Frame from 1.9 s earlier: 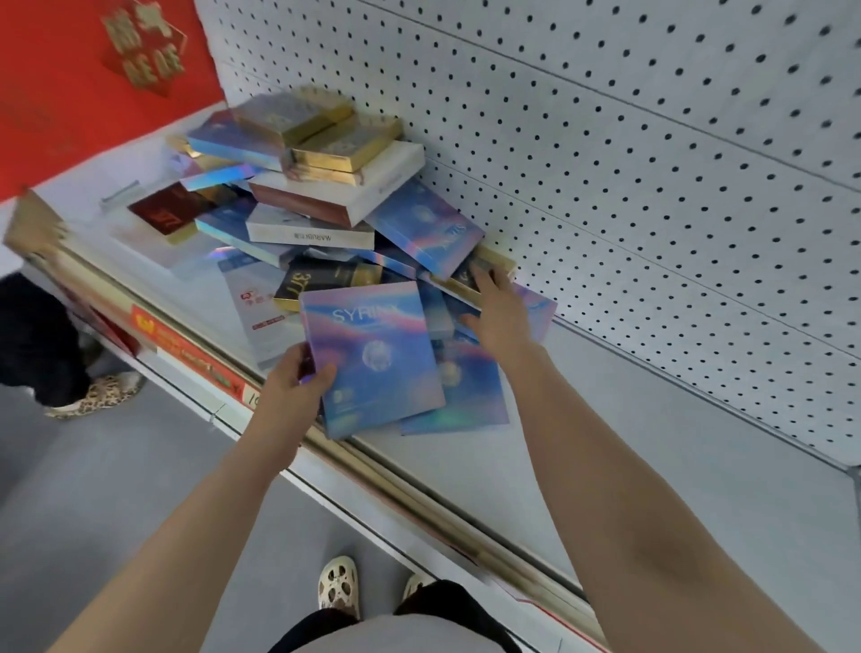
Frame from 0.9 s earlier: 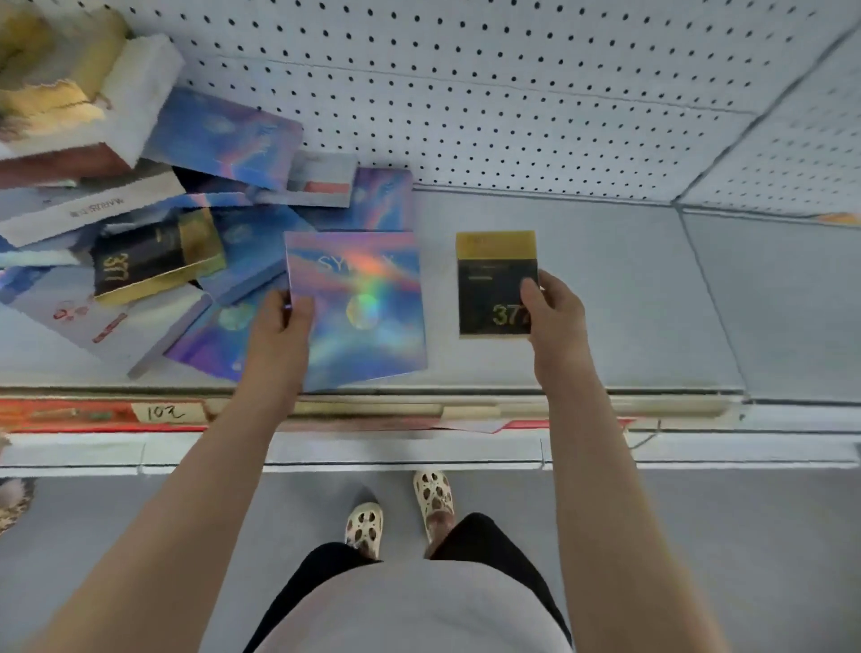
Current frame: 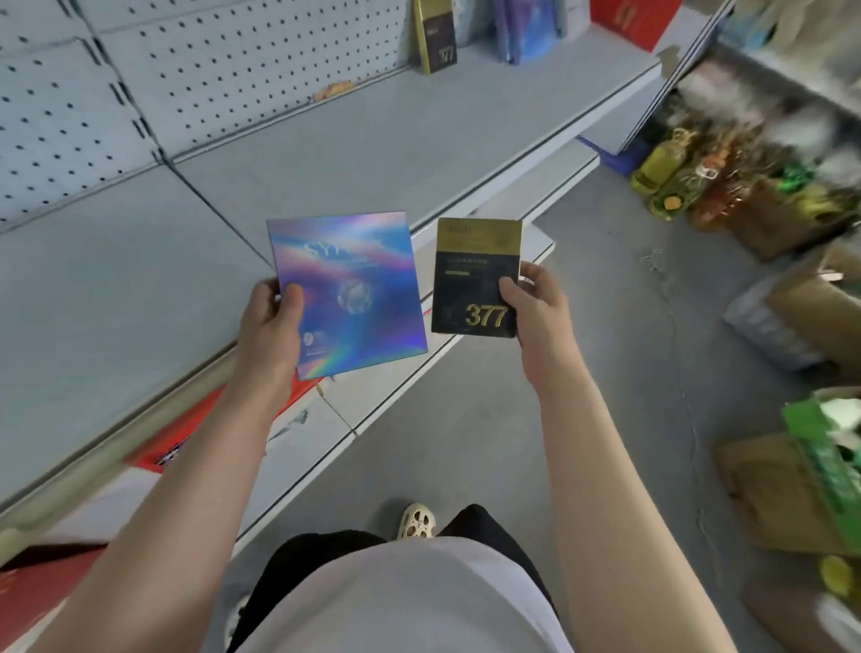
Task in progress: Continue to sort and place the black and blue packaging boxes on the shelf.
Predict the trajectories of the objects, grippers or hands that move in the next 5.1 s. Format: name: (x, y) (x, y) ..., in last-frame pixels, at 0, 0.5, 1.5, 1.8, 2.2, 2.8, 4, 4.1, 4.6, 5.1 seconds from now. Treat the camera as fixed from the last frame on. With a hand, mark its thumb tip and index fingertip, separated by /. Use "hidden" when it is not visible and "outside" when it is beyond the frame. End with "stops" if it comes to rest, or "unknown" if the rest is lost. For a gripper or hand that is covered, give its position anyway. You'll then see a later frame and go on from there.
iridescent blue SYRINX box: (350, 292) (443, 169) (447, 86) (458, 77) (505, 61) (543, 17) (534, 30) stops
black and gold 377 box: (476, 277) (548, 151) (446, 46) stops
left hand: (294, 284)/(302, 292) (410, 155)/(415, 159) (432, 81)/(431, 84) (445, 70)/(443, 73) (493, 47)/(491, 53) (552, 31)/(541, 22) (539, 171)/(530, 162) (548, 224)/(540, 212) (568, 466)/(549, 460) outside
right hand: (500, 283)/(505, 272) (566, 158)/(567, 152) (462, 40)/(458, 19) (464, 39)/(464, 21) (514, 15)/(506, 12) outside (529, 119)/(512, 122) (526, 163)/(509, 165) (492, 359)/(468, 368) (230, 594)/(198, 600)

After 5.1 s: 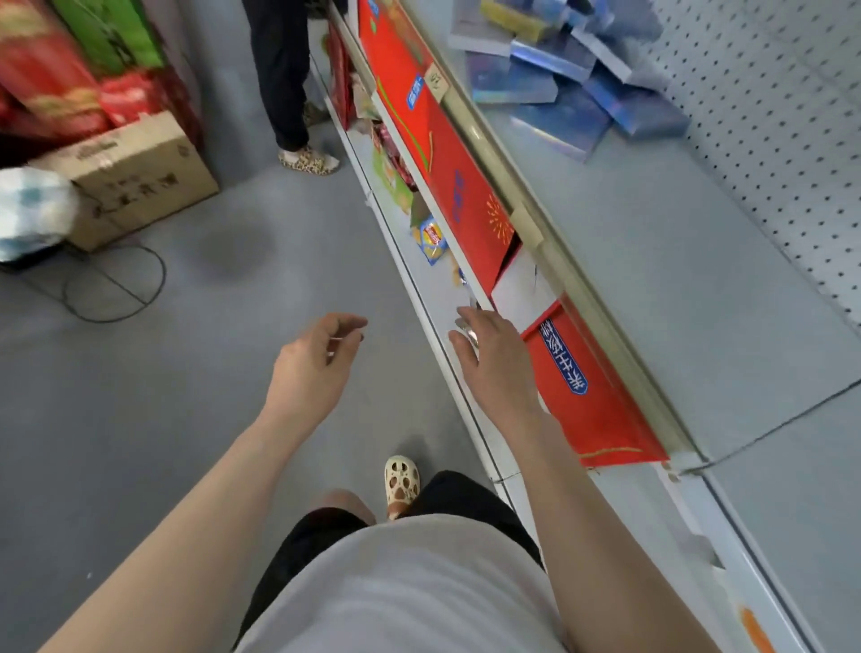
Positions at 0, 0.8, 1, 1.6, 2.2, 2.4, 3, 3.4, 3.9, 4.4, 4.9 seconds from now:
black and gold 377 box: hidden outside outside outside outside outside outside outside (520, 101) (656, 359) outside
black and gold 377 box: hidden outside outside outside outside outside outside outside (535, 151) (637, 492) outside
left hand: (352, 336)/(365, 326) (435, 1)/outside outside outside outside outside outside outside (509, 92)/(530, 89) (653, 330)/(678, 333) outside
right hand: (458, 331)/(461, 314) (559, 18)/outside outside outside outside outside outside outside (548, 197)/(559, 208) (624, 557)/(650, 585) outside

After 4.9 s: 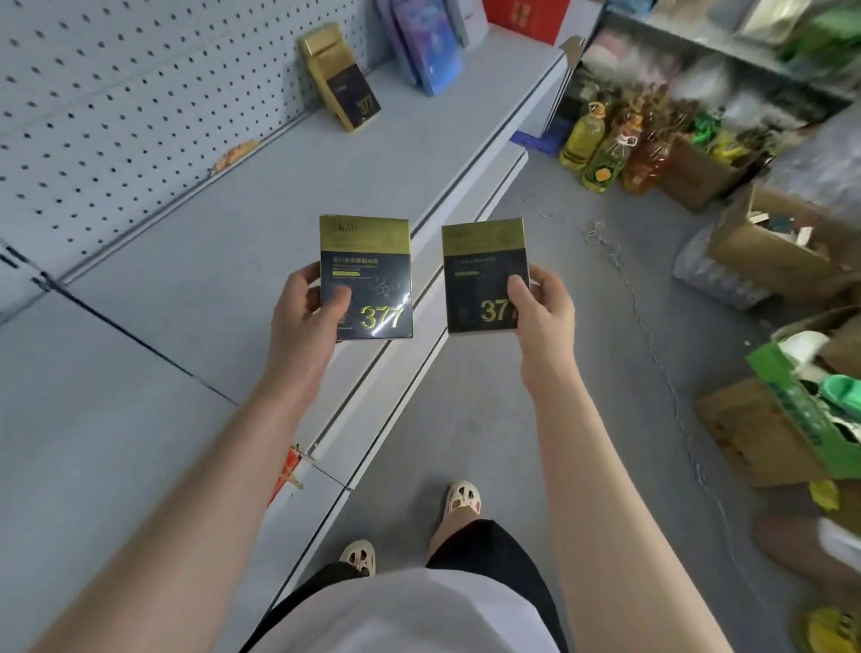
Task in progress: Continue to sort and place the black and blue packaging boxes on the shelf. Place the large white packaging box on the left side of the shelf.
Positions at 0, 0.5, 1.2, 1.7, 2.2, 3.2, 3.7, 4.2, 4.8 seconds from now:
black and gold 377 box: (366, 277) (462, 155) (402, 97) (376, 110) (381, 106) (366, 105) (367, 87) stops
black and gold 377 box: (486, 276) (569, 129) (471, 39) (383, 61) (377, 21) (377, 21) (377, 21) hidden hidden
left hand: (344, 287)/(333, 264) (454, 161)/(442, 145) (400, 99)/(386, 92) (380, 123)/(365, 115) (383, 112)/(368, 105) (383, 120)/(356, 109) (385, 148)/(369, 136) (368, 355)/(346, 342) outside
right hand: (514, 282)/(517, 268) (579, 140)/(578, 135) (474, 60)/(470, 58) (385, 79)/(374, 58) (383, 39)/(376, 28) (375, 81)/(358, 55) (368, 80)/(355, 73) (340, 265)/(318, 265) outside

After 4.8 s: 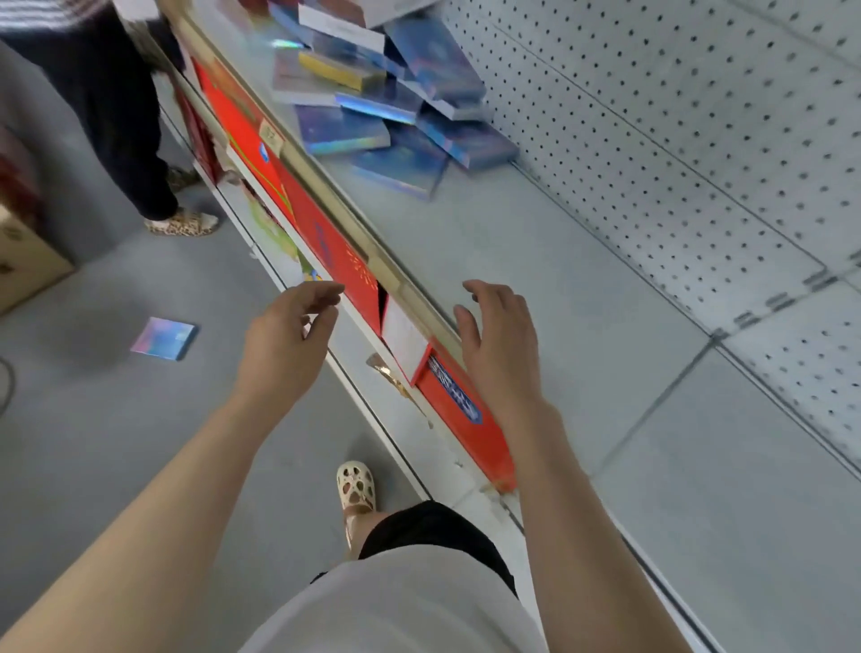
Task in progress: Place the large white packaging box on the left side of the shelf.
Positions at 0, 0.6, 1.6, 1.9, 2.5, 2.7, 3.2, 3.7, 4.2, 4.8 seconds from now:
large white box with rose-gold picture: (390, 8) (390, 8) (402, 15) (400, 10) (411, 0) (412, 12) (409, 32) (379, 122) (413, 364) (640, 532)
iridescent blue SYRINX box: hidden outside outside outside outside outside outside outside (353, 149) (605, 311)
left hand: (330, 308)/(345, 288) (263, 59)/(275, 46) outside outside outside outside outside outside (407, 130)/(389, 147) (633, 272)/(608, 285)
right hand: (465, 307)/(468, 286) (380, 55)/(395, 46) outside outside outside outside outside (357, 67)/(338, 72) (388, 354)/(393, 365) (729, 592)/(725, 612)

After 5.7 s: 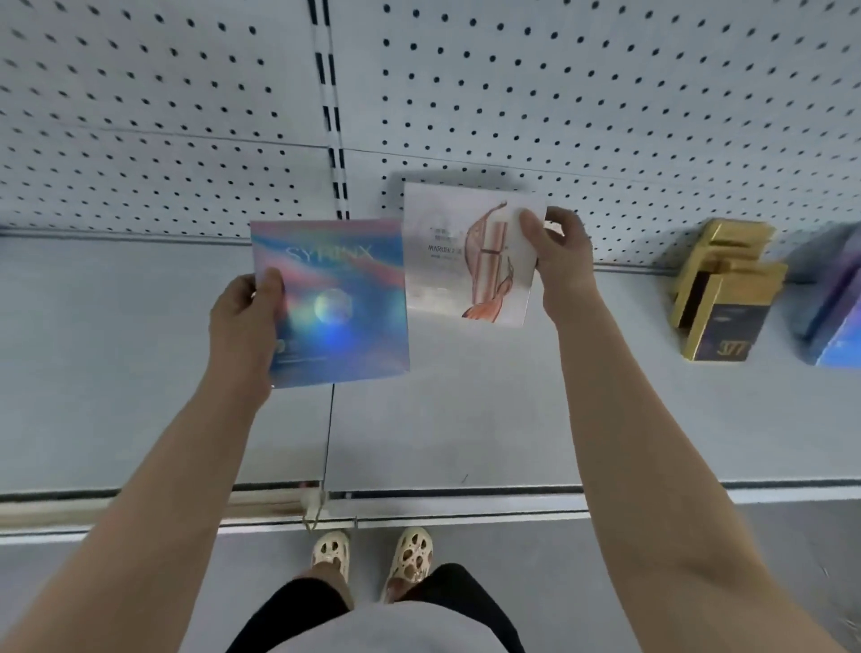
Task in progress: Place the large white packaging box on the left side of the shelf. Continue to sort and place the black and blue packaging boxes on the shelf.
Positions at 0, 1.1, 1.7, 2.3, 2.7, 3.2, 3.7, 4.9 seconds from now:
large white box with rose-gold picture: (471, 253) (462, 242) (451, 245) stops
iridescent blue SYRINX box: (332, 303) (363, 293) (554, 376) outside outside outside outside hidden
left hand: (271, 269)/(285, 291) (307, 256)/(320, 272) (514, 328)/(520, 344) (837, 407)/(821, 379) (853, 348)/(823, 319) (834, 333)/(822, 319) (834, 333)/(823, 316) outside
right hand: (523, 216)/(533, 218) (511, 218)/(537, 197) (631, 348)/(624, 341) outside outside outside outside (414, 565)/(396, 531)

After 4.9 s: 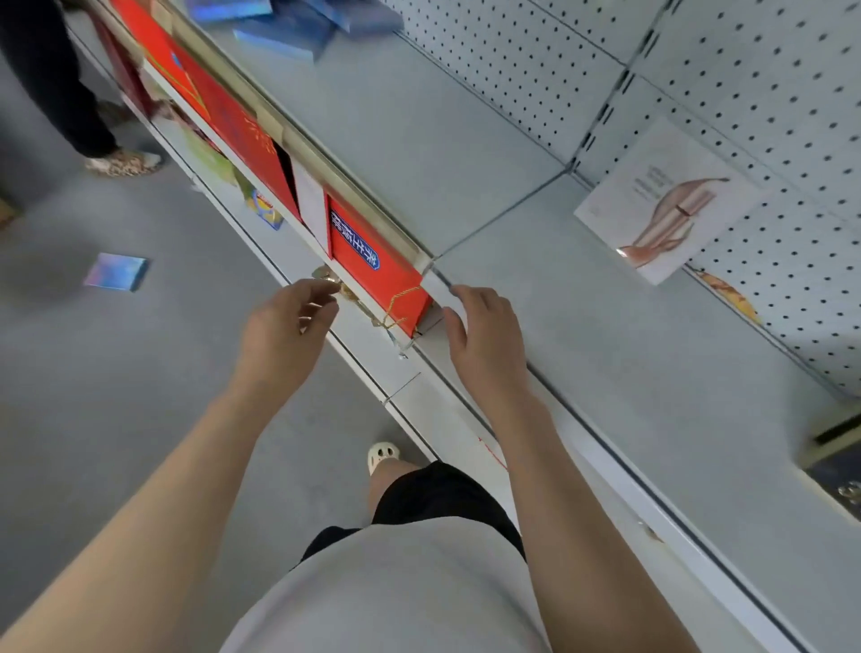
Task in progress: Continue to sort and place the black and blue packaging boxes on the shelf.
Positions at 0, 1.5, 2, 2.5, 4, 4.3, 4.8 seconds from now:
iridescent blue SYRINX box: hidden outside outside outside (328, 91) (392, 231) (600, 417)
black and gold 377 box: hidden outside outside outside outside (380, 110) (593, 260)
left hand: (329, 305)/(340, 290) outside outside outside outside/(319, 1) (400, 100)/(410, 113) (611, 241)/(612, 253)
right hand: (451, 309)/(456, 292) outside outside outside (363, 59)/(350, 78) (436, 224)/(427, 244) (696, 464)/(667, 464)

